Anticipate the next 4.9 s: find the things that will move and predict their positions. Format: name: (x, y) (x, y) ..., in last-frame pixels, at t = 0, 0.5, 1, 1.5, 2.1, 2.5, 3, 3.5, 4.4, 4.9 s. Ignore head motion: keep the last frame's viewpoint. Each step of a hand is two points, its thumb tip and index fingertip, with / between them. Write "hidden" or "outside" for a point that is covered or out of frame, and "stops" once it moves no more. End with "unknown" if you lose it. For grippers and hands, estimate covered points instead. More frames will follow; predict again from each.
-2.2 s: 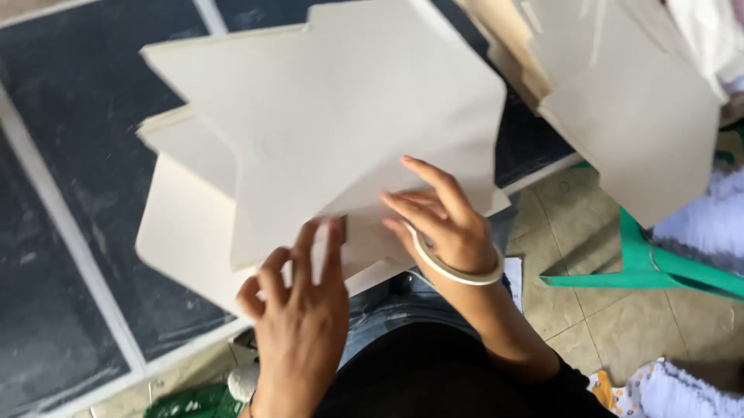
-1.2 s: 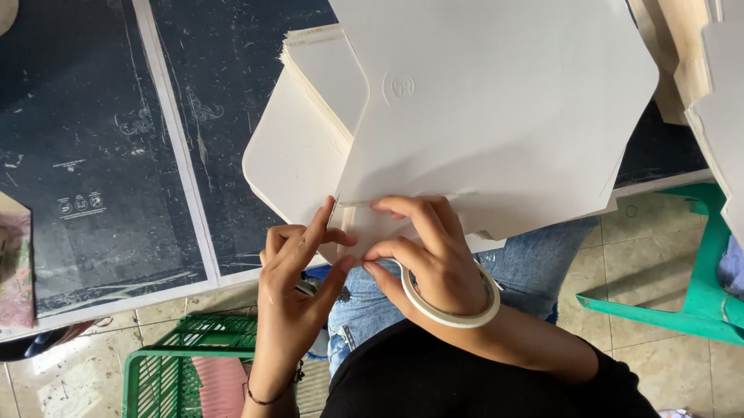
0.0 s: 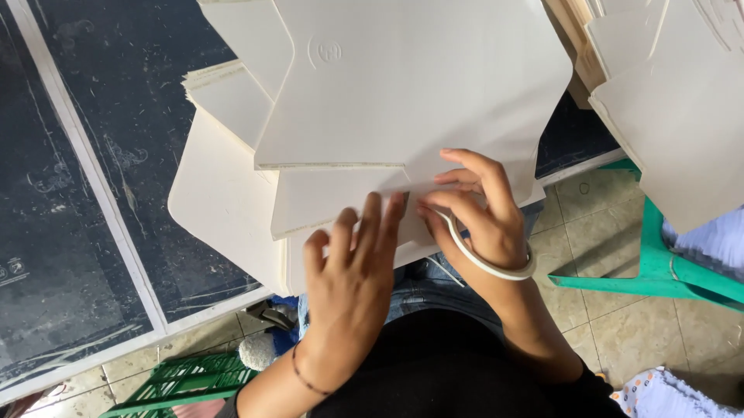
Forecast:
roll of thin white tape: (491, 247) (413, 298) (420, 301) (494, 246) (479, 249) (430, 290) (386, 302) (489, 247) (475, 275) (382, 297)
small metal blade: (403, 204) (267, 216) (265, 234) (372, 210) (404, 200) (289, 199) (270, 235) (290, 218) (394, 195) (259, 233)
white die-cut paper sheet: (337, 192) (313, 69) stops
white die-cut paper sheet: hidden (303, 264) (303, 256) (393, 229) (326, 201) (308, 90) stops
white die-cut paper sheet: hidden hidden hidden hidden hidden (331, 252) (320, 255) (358, 240) (295, 201) (333, 199)
left hand: (364, 236)/(396, 192) (285, 264)/(253, 211) (294, 285)/(255, 231) (364, 249)/(364, 201) (372, 230)/(395, 187) (285, 245)/(276, 193) (296, 285)/(263, 228) (321, 268)/(282, 206) (358, 223)/(389, 187) (287, 286)/(248, 225)
right hand: (426, 202)/(429, 205) (330, 289)/(331, 283) (339, 273)/(343, 256) (421, 226)/(442, 230) (417, 209)/(423, 214) (350, 281)/(351, 266) (304, 293)/(304, 283) (417, 225)/(434, 232) (408, 238)/(407, 224) (305, 289)/(307, 284)

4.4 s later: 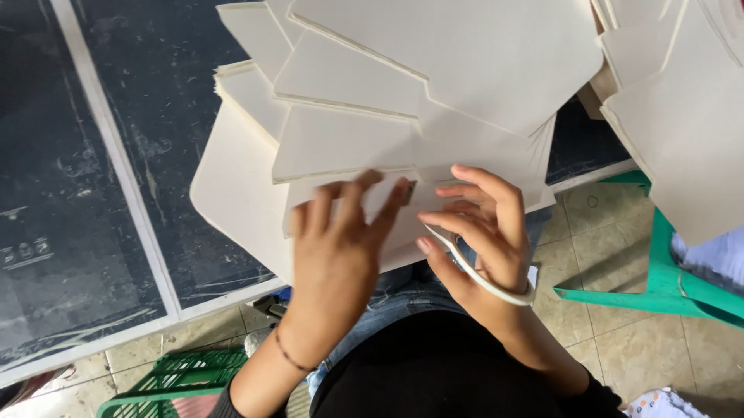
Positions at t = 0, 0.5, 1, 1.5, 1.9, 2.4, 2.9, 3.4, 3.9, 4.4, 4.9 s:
roll of thin white tape: (486, 271) (393, 290) (500, 245) (517, 248) (492, 254) (413, 288) (459, 268) (510, 251) (496, 246) (424, 286) (425, 290)
small metal blade: (409, 192) (277, 222) (270, 216) (423, 200) (420, 198) (284, 212) (274, 217) (405, 201) (420, 208) (282, 203) (270, 224)
white die-cut paper sheet: (312, 195) (349, 194) (349, 194) (346, 177) (339, 143) stops
white die-cut paper sheet: hidden (314, 250) (363, 234) (435, 225) (335, 204) (336, 191) stops
white die-cut paper sheet: hidden hidden hidden hidden hidden (332, 253) (351, 243) (420, 231) (334, 214) stops
left hand: (373, 217)/(405, 183) (302, 275)/(269, 214) (310, 272)/(261, 208) (413, 228)/(419, 188) (387, 226)/(415, 186) (297, 261)/(274, 206) (309, 275)/(266, 211) (407, 250)/(402, 192) (390, 235)/(414, 198) (293, 252)/(270, 196) (302, 273)/(263, 215)
right hand: (422, 232)/(422, 218) (320, 278)/(321, 273) (433, 224)/(447, 228) (447, 210)/(461, 213) (439, 215)/(436, 217) (337, 283)/(332, 278) (386, 252)/(399, 246) (444, 220)/(460, 227) (438, 209)/(443, 210) (349, 281)/(346, 268) (346, 276)/(356, 255)

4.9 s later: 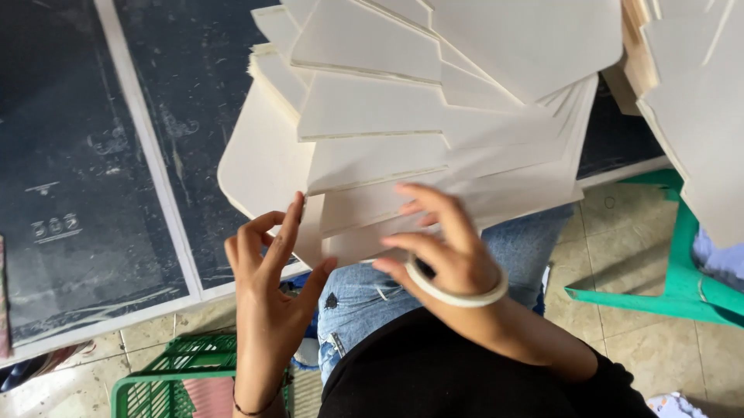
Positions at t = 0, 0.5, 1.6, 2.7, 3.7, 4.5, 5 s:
roll of thin white tape: (457, 280) (534, 244) (487, 269) (539, 243) (505, 266) (522, 254) (563, 251)
small metal blade: (302, 207) (417, 191) (347, 174) (428, 191) (382, 180) (313, 207) (463, 203)
white die-cut paper sheet: (358, 244) (438, 222) (384, 139) stops
white die-cut paper sheet: hidden hidden (378, 235) (441, 214) (411, 183) (411, 183) (382, 180)
white die-cut paper sheet: hidden hidden hidden hidden (397, 231) (387, 228) (467, 224)
left hand: (330, 258)/(296, 198) (415, 236)/(414, 182) (331, 216)/(337, 165) (422, 239)/(426, 180) (339, 213)/(381, 168) (340, 258)/(307, 199) (433, 228)/(462, 192)
right hand: (376, 262)/(388, 242) (465, 216)/(484, 222) (412, 252)/(411, 243) (474, 214)/(493, 220) (437, 231)/(434, 229) (448, 229)/(466, 227) (486, 209)/(501, 218)

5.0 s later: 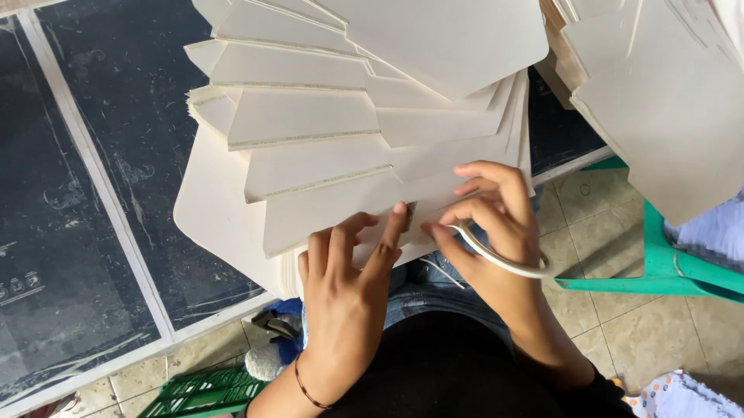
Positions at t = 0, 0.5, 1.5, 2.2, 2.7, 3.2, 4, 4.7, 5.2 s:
roll of thin white tape: (505, 251) (474, 248) (426, 283) (419, 292) (481, 240) (489, 230) (404, 274) (486, 241) (496, 248)
small metal blade: (408, 216) (399, 209) (289, 215) (264, 239) (373, 217) (393, 213) (262, 228) (264, 239) (399, 216)
white die-cut paper sheet: (325, 204) (292, 78) stops
white die-cut paper sheet: (416, 236) (316, 218) (305, 130) stops
white die-cut paper sheet: hidden hidden (326, 264) (323, 260) (391, 233) (326, 180) stops
white die-cut paper sheet: hidden hidden hidden hidden hidden hidden (310, 264) (350, 247) (415, 225)
left hand: (387, 243)/(401, 207) (369, 243)/(393, 200) (284, 256)/(278, 207) (298, 281)/(254, 232) (375, 256)/(365, 209) (360, 242)/(387, 203) (291, 274)/(251, 218) (297, 280)/(256, 230) (391, 244)/(392, 205)
right hand: (431, 219)/(445, 226) (422, 214)/(419, 214) (356, 279)/(350, 265) (348, 275)/(357, 266) (418, 223)/(435, 224) (433, 191)/(425, 174) (335, 279)/(340, 276) (418, 221)/(430, 224) (427, 220)/(441, 225)

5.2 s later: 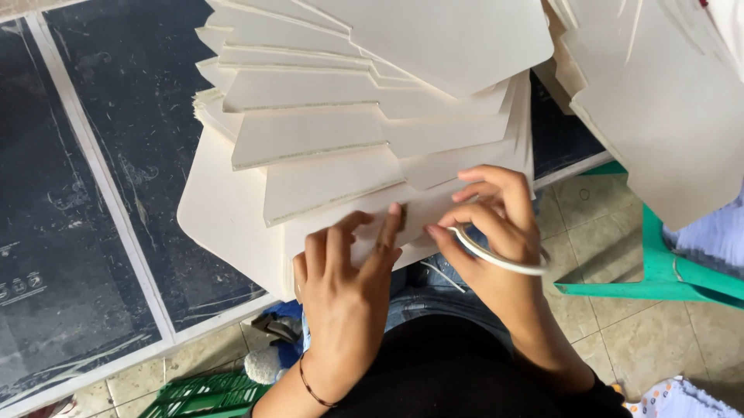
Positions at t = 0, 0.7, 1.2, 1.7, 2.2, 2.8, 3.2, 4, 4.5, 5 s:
roll of thin white tape: (500, 250) (480, 272) (385, 290) (470, 260) (502, 260) (479, 244) (448, 278) (465, 281) (396, 290) (416, 297)
small metal blade: (402, 217) (402, 203) (265, 240) (264, 241) (408, 220) (403, 206) (311, 205) (261, 236) (235, 256) (269, 230)
white die-cut paper sheet: (418, 226) (298, 232) (331, 214) (331, 214) (322, 226) (323, 166) stops
white die-cut paper sheet: hidden hidden (314, 263) (343, 252) (419, 241) (318, 219) (335, 206) stops
white die-cut paper sheet: hidden hidden hidden hidden hidden hidden (344, 256) (366, 245) (319, 262) (325, 257)
left hand: (394, 245)/(396, 206) (387, 214)/(398, 188) (287, 288)/(250, 233) (301, 287)/(256, 235) (402, 248)/(400, 209) (372, 242)/(398, 199) (292, 250)/(291, 199) (300, 286)/(249, 230) (277, 297)/(220, 253) (318, 282)/(253, 225)
right hand: (430, 221)/(445, 226) (420, 231)/(419, 225) (313, 297)/(316, 293) (401, 243)/(415, 240) (429, 226)/(444, 230) (423, 213)/(426, 216) (380, 264)/(378, 261) (385, 259)/(388, 258) (316, 267)/(321, 266) (336, 287)/(347, 285)

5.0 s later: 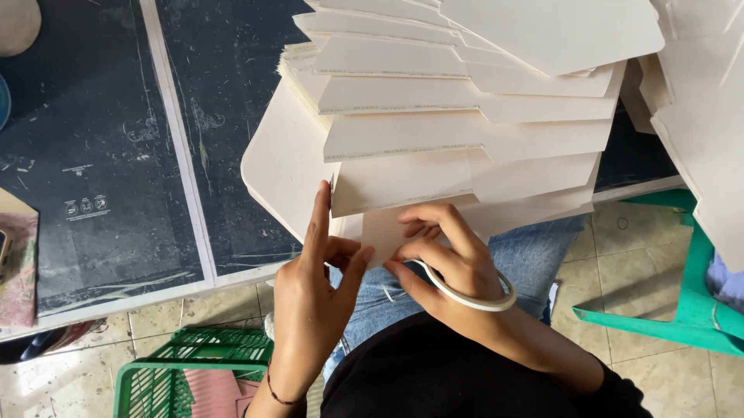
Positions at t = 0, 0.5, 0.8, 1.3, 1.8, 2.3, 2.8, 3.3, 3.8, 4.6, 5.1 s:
roll of thin white tape: (468, 284) (455, 280) (510, 274) (554, 245) (543, 227) (532, 266) (445, 279) (473, 285) (544, 256) (527, 271) (438, 283)
small metal blade: (331, 194) (317, 191) (309, 189) (358, 191) (457, 164) (466, 181) (339, 215) (324, 208) (424, 187) (469, 188) (338, 204)
white die-cut paper sheet: (381, 230) (374, 228) (402, 225) (484, 181) (492, 124) (463, 123) stops
white die-cut paper sheet: hidden hidden hidden hidden hidden hidden (367, 235) (377, 229) (446, 217) (378, 187) (403, 185)
left hand: (368, 254)/(319, 186) (364, 252)/(306, 182) (360, 250)/(298, 184) (400, 243)/(353, 182) (397, 184)/(455, 150) (437, 204)/(464, 166) (339, 249)/(335, 204) (351, 258)/(317, 199) (422, 244)/(419, 183) (440, 206)/(465, 171) (342, 245)/(334, 195)
right hand: (388, 260)/(400, 260) (378, 253)/(394, 250) (433, 246)/(450, 243) (482, 216)/(500, 222) (484, 185)/(488, 184) (480, 215)/(481, 215) (369, 266)/(374, 263) (400, 253)/(409, 241) (473, 218)/(496, 224) (478, 221)/(476, 218) (368, 269)/(363, 263)

